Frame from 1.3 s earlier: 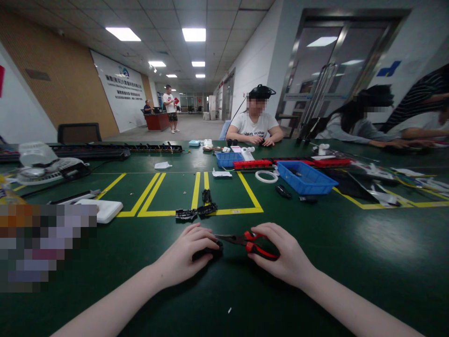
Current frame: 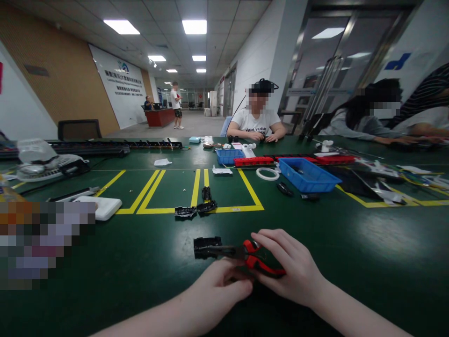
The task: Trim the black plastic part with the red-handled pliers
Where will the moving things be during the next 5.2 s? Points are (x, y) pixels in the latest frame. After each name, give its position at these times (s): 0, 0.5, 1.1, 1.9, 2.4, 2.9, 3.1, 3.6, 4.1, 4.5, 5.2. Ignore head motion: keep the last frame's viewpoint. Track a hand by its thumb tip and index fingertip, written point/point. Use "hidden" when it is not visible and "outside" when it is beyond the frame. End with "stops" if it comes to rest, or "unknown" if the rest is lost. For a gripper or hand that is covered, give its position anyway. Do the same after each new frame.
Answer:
red-handled pliers: (250, 255) (249, 244) (246, 246) (248, 244) (248, 244) (249, 243) (249, 243) (248, 246) (250, 245) stops
left hand: (257, 287)/(264, 271) (207, 249)/(212, 226) (208, 251)/(217, 235) (206, 247)/(217, 232) (208, 253)/(218, 240) (207, 243)/(217, 231) (207, 245)/(218, 234) (208, 249)/(220, 232) (207, 249)/(218, 229) (207, 251)/(219, 232) (211, 255)/(218, 230)
right hand: (256, 263)/(251, 235) (256, 252)/(250, 230) (254, 255)/(246, 232) (254, 251)/(249, 230) (253, 253)/(250, 235) (254, 252)/(250, 230) (254, 252)/(249, 232) (255, 255)/(249, 236) stops

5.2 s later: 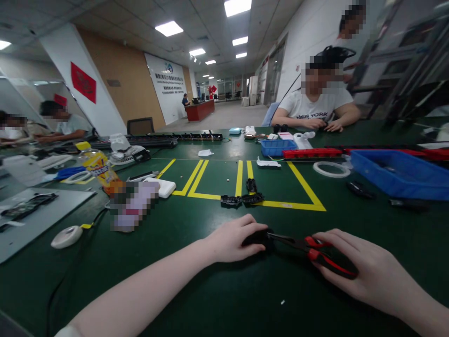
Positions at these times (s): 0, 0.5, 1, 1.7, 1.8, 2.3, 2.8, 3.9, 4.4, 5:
red-handled pliers: (311, 250) (305, 248) (302, 244) (297, 239) (295, 235) (285, 229) (293, 228) (304, 229) (298, 234) (296, 235)
black plastic part: (260, 239) (255, 241) (257, 237) (257, 236) (255, 233) (250, 230) (255, 233) (256, 235) (256, 237) (259, 234)
left hand: (261, 249)/(268, 226) (264, 254)/(267, 224) (269, 247)/(264, 220) (269, 244)/(263, 218) (268, 242)/(262, 218) (266, 242)/(255, 205) (265, 255)/(263, 213) (262, 252)/(269, 215) (267, 265)/(265, 208) (269, 251)/(259, 207)

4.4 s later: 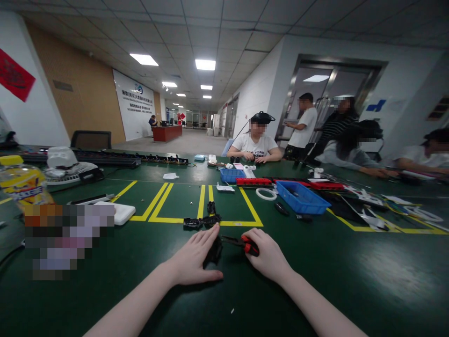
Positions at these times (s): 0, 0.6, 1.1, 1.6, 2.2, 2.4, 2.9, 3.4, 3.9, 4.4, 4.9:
black plastic part: (214, 251) (216, 249) (217, 260) (219, 260) (217, 261) (217, 261) (215, 259) (215, 256) (215, 259) (215, 257) (211, 254)
left hand: (222, 275)/(221, 225) (223, 262)/(217, 224) (225, 274)/(225, 232) (225, 274)/(227, 231) (226, 280)/(228, 236) (227, 280)/(228, 239) (227, 277)/(226, 238) (225, 273)/(222, 238) (225, 279)/(224, 242) (225, 272)/(224, 242) (222, 265)/(221, 235)
right hand: (251, 251)/(243, 240) (249, 252)/(242, 241) (248, 253)/(243, 244) (247, 252)/(242, 242) (245, 256)/(243, 248) (245, 255)/(242, 246) (244, 257)/(242, 248) (244, 255)/(242, 246) (244, 258)/(241, 250) (244, 255)/(241, 247) (247, 250)/(243, 240)

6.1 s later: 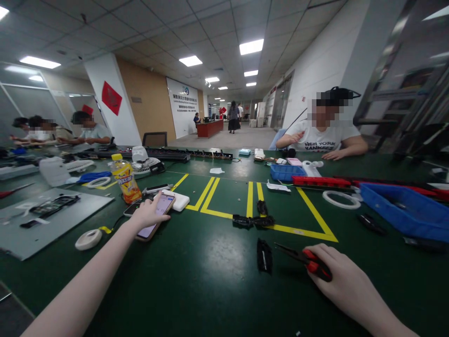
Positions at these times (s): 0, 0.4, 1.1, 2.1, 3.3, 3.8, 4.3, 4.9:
red-handled pliers: (307, 260) (306, 259) (308, 260) (309, 259) (303, 254) (300, 259) (298, 262) (298, 264)
smartphone in a beige case: (156, 215) (155, 215) (168, 235) (194, 228) (162, 217) stops
left hand: (169, 214)/(159, 192) (166, 215)/(157, 197) (185, 249)/(153, 192) (198, 241)/(186, 187) (224, 237)/(218, 205) (276, 282)/(269, 242) (271, 287)/(271, 250) (273, 285)/(273, 252)
right hand: (310, 268)/(303, 252) (308, 267)/(303, 250) (310, 266)/(305, 251) (309, 266)/(304, 251) (307, 261)/(298, 246) (300, 266)/(296, 251) (293, 271)/(298, 256) (295, 272)/(300, 262)

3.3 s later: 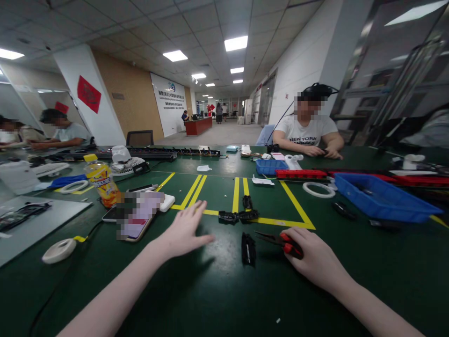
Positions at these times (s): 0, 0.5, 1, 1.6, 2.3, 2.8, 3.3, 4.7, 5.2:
red-handled pliers: (285, 243) (281, 249) (280, 251) (280, 254) (281, 254) (282, 251) stops
black plastic part: (248, 249) (245, 251) (245, 254) (245, 257) (246, 258) (249, 255) (249, 254) (252, 256) (244, 247)
left hand: (209, 234)/(203, 202) (259, 273)/(253, 235) (254, 279)/(255, 243) (256, 277)/(256, 245) (257, 278)/(260, 245) (258, 277)/(260, 241) (256, 273)/(258, 240) (257, 275)/(262, 242) (247, 259)/(258, 230)
right hand: (288, 250)/(280, 236) (281, 256)/(278, 241) (275, 260)/(280, 246) (277, 261)/(282, 251) (277, 261)/(282, 252) (279, 255)/(281, 250) (278, 255)/(281, 250) (281, 258)/(284, 251) (287, 256)/(284, 249)

